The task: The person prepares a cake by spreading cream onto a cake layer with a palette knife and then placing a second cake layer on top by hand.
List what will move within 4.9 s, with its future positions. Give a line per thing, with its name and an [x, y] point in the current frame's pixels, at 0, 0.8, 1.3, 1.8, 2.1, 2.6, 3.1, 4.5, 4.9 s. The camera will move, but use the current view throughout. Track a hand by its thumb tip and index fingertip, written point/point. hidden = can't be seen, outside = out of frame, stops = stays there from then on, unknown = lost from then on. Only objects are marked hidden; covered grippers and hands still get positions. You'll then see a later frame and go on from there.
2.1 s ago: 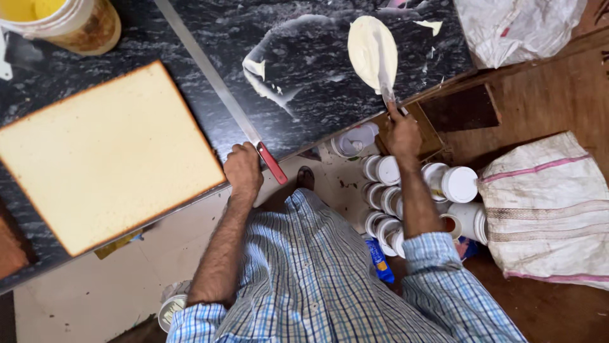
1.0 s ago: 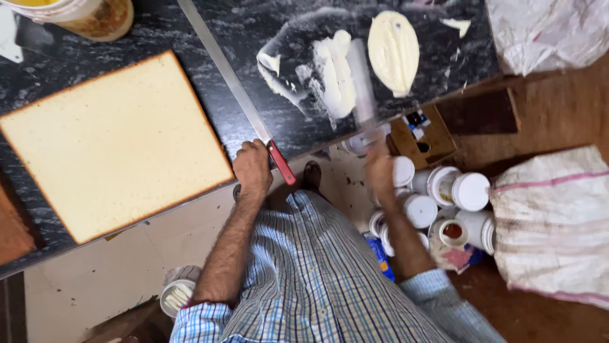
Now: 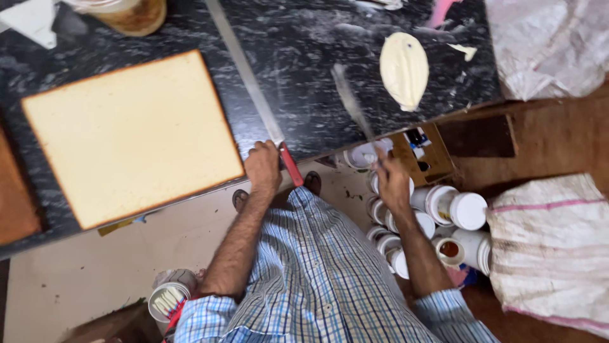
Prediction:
blue-handled palette knife: [362, 122] [359, 137] [469, 87] [363, 128] [376, 125] [384, 135] [337, 139] [359, 141] [245, 129]
left hand: [269, 164]/[268, 149] [275, 160]/[274, 148] [272, 163]/[273, 152] [285, 175]/[275, 152] [212, 116]/[160, 94] [213, 120]/[165, 101] [217, 119]/[170, 100] [217, 112]/[167, 88] [147, 149]/[92, 130]
right hand: [373, 168]/[377, 148] [376, 165]/[370, 168] [468, 111]/[479, 96] [369, 153]/[374, 134] [372, 153]/[373, 134] [395, 169]/[396, 152] [344, 158]/[346, 136] [369, 162]/[365, 144] [261, 155]/[255, 138]

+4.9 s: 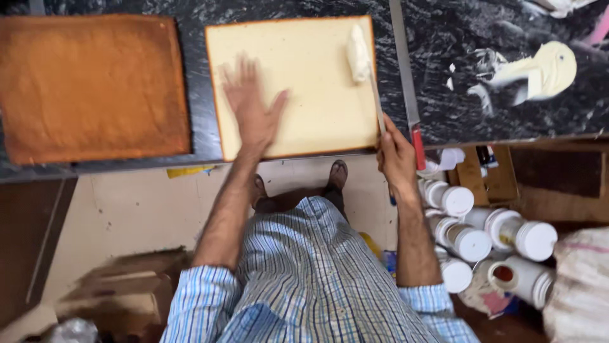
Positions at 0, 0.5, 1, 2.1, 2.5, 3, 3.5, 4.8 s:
blue-handled palette knife: [377, 107] [316, 83] [289, 85] [222, 81] [293, 114] [519, 117] [440, 122] [241, 98]
left hand: [285, 98]/[249, 66] [242, 119]/[208, 83] [233, 118]/[203, 83] [194, 119]/[177, 84] [193, 104]/[177, 82] [211, 102]/[185, 75] [195, 107]/[178, 89] [183, 100]/[189, 79]
right hand: [384, 136]/[382, 118] [316, 109]/[320, 95] [295, 107]/[299, 92] [222, 116]/[231, 96] [297, 152]/[304, 130] [501, 146]/[516, 133] [444, 138]/[440, 124] [248, 129]/[251, 110]

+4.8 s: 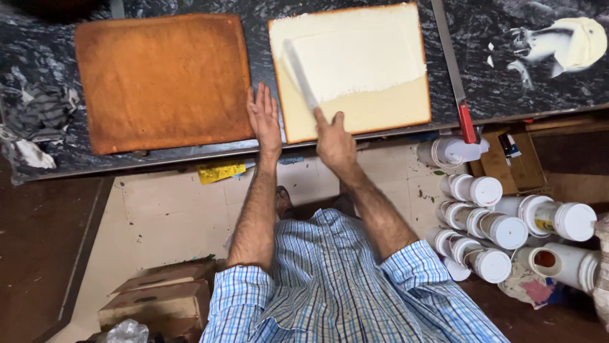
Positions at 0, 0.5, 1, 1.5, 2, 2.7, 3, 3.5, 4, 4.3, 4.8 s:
blue-handled palette knife: [309, 97] [413, 104] [422, 95] [311, 132] [542, 68] [541, 84] [487, 101] [501, 73] [559, 69] [505, 140] [423, 107]
left hand: [252, 105]/[251, 87] [260, 104]/[254, 89] [263, 106]/[256, 93] [244, 114]/[249, 93] [236, 105]/[220, 94] [236, 108]/[216, 100] [244, 94]/[217, 88] [244, 94]/[221, 84] [251, 101]/[228, 91] [258, 101]/[229, 90] [264, 95]/[245, 83]
right hand: [318, 126]/[318, 108] [424, 135]/[423, 118] [427, 117]/[427, 104] [324, 159]/[322, 139] [519, 108]/[532, 86] [545, 104]/[556, 88] [493, 117]/[495, 100] [496, 111]/[503, 88] [564, 93]/[575, 77] [510, 157]/[514, 140] [429, 140]/[432, 119]

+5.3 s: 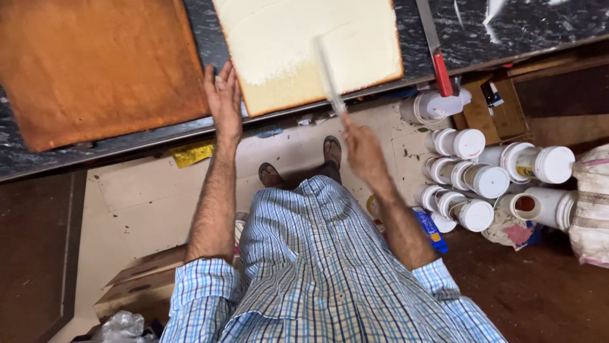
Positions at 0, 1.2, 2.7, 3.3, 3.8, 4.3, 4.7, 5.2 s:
blue-handled palette knife: [335, 97] [316, 64] [481, 51] [402, 68] [375, 68] [351, 73] [280, 111] outside
left hand: [216, 80]/[208, 64] [201, 73]/[161, 58] [223, 130]/[198, 91] [210, 93]/[204, 73] [210, 93]/[202, 73] [209, 96]/[198, 73] [232, 126]/[212, 81] [232, 127]/[208, 78]
right hand: [347, 133]/[342, 115] [334, 93]/[329, 73] [488, 81]/[485, 64] [415, 108]/[417, 86] [383, 105]/[382, 84] [371, 104]/[361, 83] [308, 145]/[301, 127] [405, 42]/[404, 15]

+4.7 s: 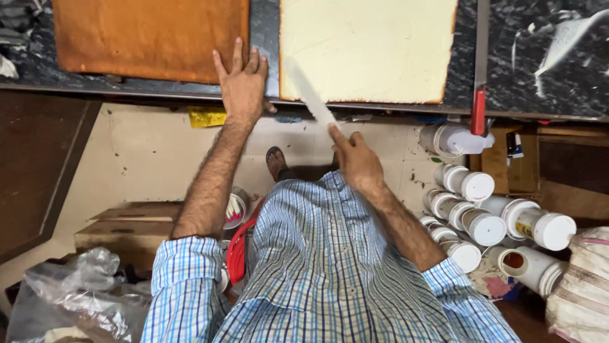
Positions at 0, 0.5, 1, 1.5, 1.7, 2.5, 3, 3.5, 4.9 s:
blue-handled palette knife: [319, 110] [475, 33] [490, 21] [350, 24] [298, 41] [323, 18] [422, 59] [304, 104] [429, 38]
left hand: [267, 110]/[261, 60] [267, 110]/[259, 56] [257, 105]/[254, 57] [254, 99]/[253, 61] [250, 90]/[248, 62] [259, 99]/[253, 54] [249, 103]/[240, 47] [254, 99]/[247, 53] [265, 102]/[256, 45]
right hand: [335, 151]/[334, 131] [466, 81]/[474, 54] [490, 63]/[493, 43] [348, 68]/[354, 52] [309, 83]/[313, 64] [331, 63]/[331, 39] [411, 96]/[418, 81] [323, 138]/[318, 120] [433, 86]/[436, 62]

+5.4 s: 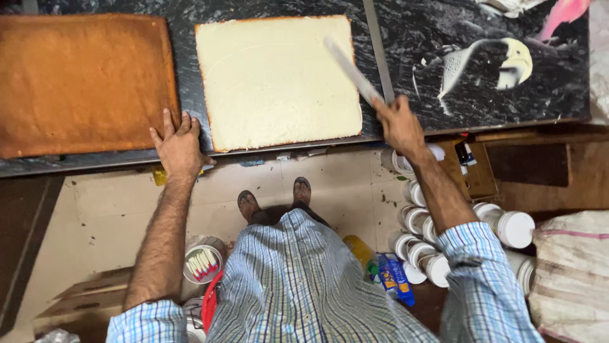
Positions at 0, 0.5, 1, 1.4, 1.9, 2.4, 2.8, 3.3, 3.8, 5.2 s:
blue-handled palette knife: [365, 88] [381, 159] [377, 176] [362, 68] [326, 83] [250, 169] [459, 86] [438, 92] [364, 112] hidden
brown-crusted cake layer: [81, 86] [81, 86] [81, 86] [81, 86] [81, 86] [81, 86] [81, 86] [81, 86] [109, 109] [269, 89]
left hand: [209, 165]/[195, 120] [205, 162]/[189, 116] [210, 161]/[192, 116] [205, 166]/[189, 121] [196, 154]/[185, 123] [209, 164]/[191, 120] [193, 137]/[191, 116] [200, 157]/[187, 121] [19, 123]/outside [167, 117]/[172, 96]
right hand: [381, 116]/[371, 100] [384, 176]/[386, 159] [382, 205]/[384, 180] [376, 107]/[375, 86] [344, 113]/[339, 94] [292, 194]/[280, 177] [448, 120]/[459, 101] [423, 128]/[420, 113] [176, 144]/[182, 111] [322, 105]/[322, 72]

